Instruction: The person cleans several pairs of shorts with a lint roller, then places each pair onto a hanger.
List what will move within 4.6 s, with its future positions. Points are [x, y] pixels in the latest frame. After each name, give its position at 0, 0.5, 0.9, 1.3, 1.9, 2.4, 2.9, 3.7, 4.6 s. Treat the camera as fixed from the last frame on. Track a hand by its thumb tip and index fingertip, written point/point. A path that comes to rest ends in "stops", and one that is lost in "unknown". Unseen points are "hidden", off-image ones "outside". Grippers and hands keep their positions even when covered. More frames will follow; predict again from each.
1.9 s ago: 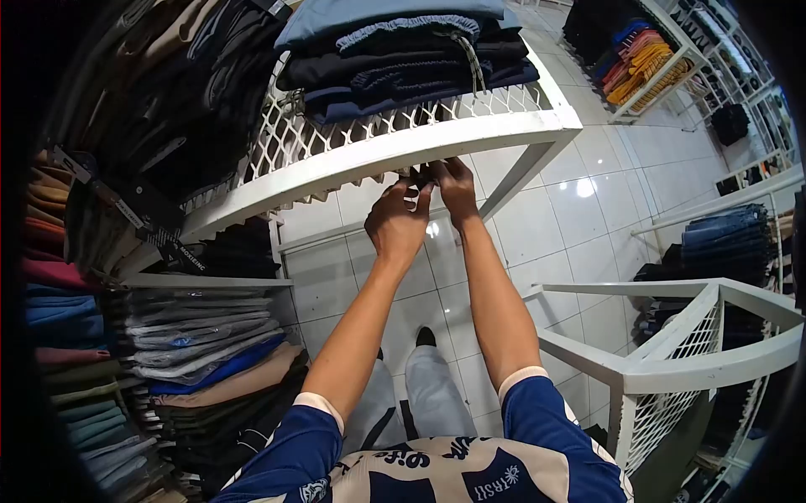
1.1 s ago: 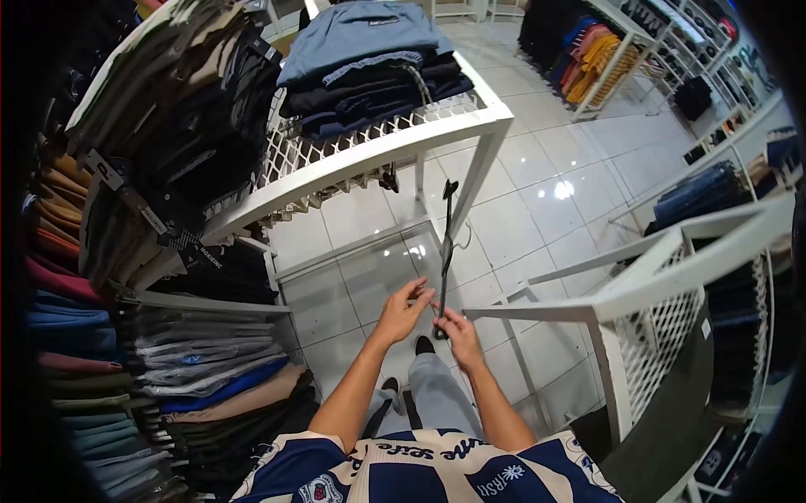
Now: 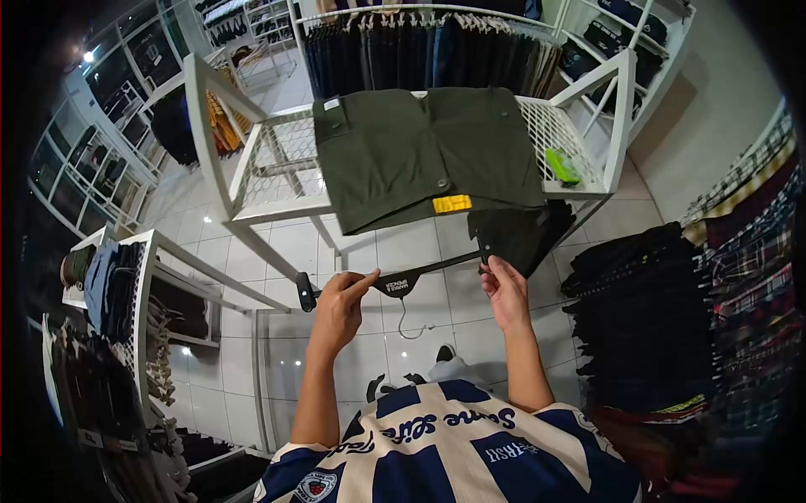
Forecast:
black clip hanger: [398, 280] [455, 255] [459, 248] [452, 238] [454, 234] [452, 235] [451, 232] [449, 222] [465, 232]
olive green shorts: [428, 151] [428, 151] [428, 151] [428, 151] [428, 151] [428, 151] [428, 157] [426, 160] [427, 167]
left hand: [360, 292]/[376, 271] [357, 259]/[345, 252] [362, 265]/[364, 263] [359, 261]/[362, 260] [361, 256]/[368, 257] [345, 236]/[355, 245] [352, 224]/[354, 230] [353, 233]/[358, 238] [353, 233]/[357, 238]
right hand: [493, 259]/[487, 257] [535, 240]/[529, 243] [540, 234]/[534, 237] [534, 216]/[528, 222] [408, 285]/[411, 283] [375, 266]/[372, 271] [374, 260]/[371, 267] [374, 245]/[370, 253] [517, 203]/[513, 206]

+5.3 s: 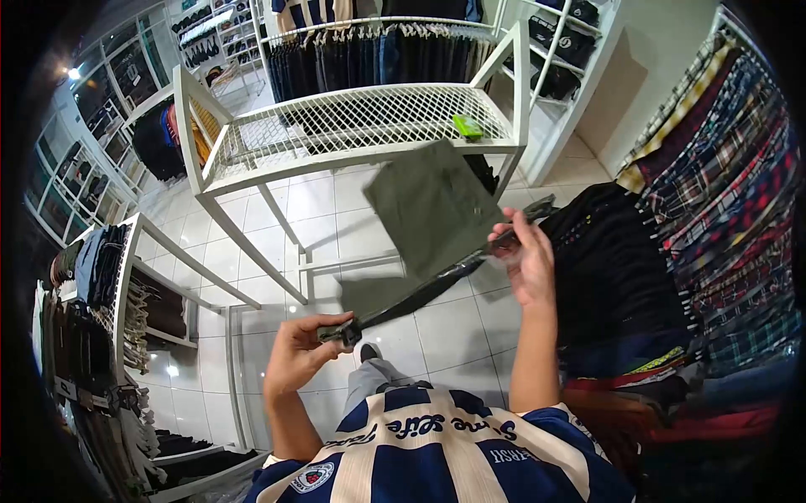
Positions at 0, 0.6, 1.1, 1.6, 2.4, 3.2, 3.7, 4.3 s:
black clip hanger: [456, 270] [412, 291] [420, 230] [434, 204] [418, 184] [447, 180] [454, 178] [458, 178]
olive green shorts: [428, 239] [426, 302] [408, 262] [427, 233] [407, 215] [440, 226] stops
left hand: [349, 346]/[348, 319] [398, 331]/[407, 320] [421, 255]/[425, 254] [437, 217]/[434, 214] [413, 204]/[415, 198] [441, 176]/[440, 173] [447, 168]/[450, 170] [454, 164]/[451, 157]
right hand: [522, 211]/[504, 213] [422, 242]/[415, 251] [426, 273]/[431, 267] [438, 241]/[444, 235] [421, 196]/[425, 194] [447, 187]/[454, 179] [456, 188]/[461, 182] [460, 189]/[464, 185]

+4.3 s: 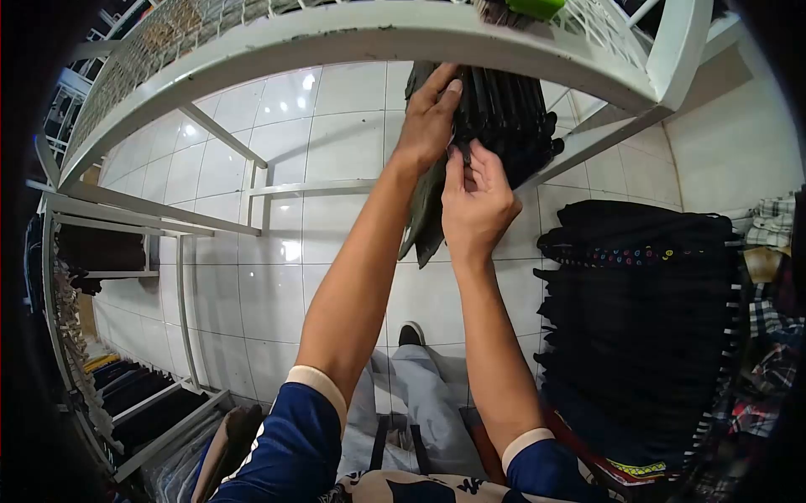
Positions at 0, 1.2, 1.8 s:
olive green shorts: [426, 195] [424, 168] [424, 168]
left hand: [458, 83]/[456, 63] [413, 266]/[395, 236] [153, 384]/[152, 366]
right hand: [454, 151]/[468, 142] [466, 267]/[467, 258] [133, 357]/[136, 348]

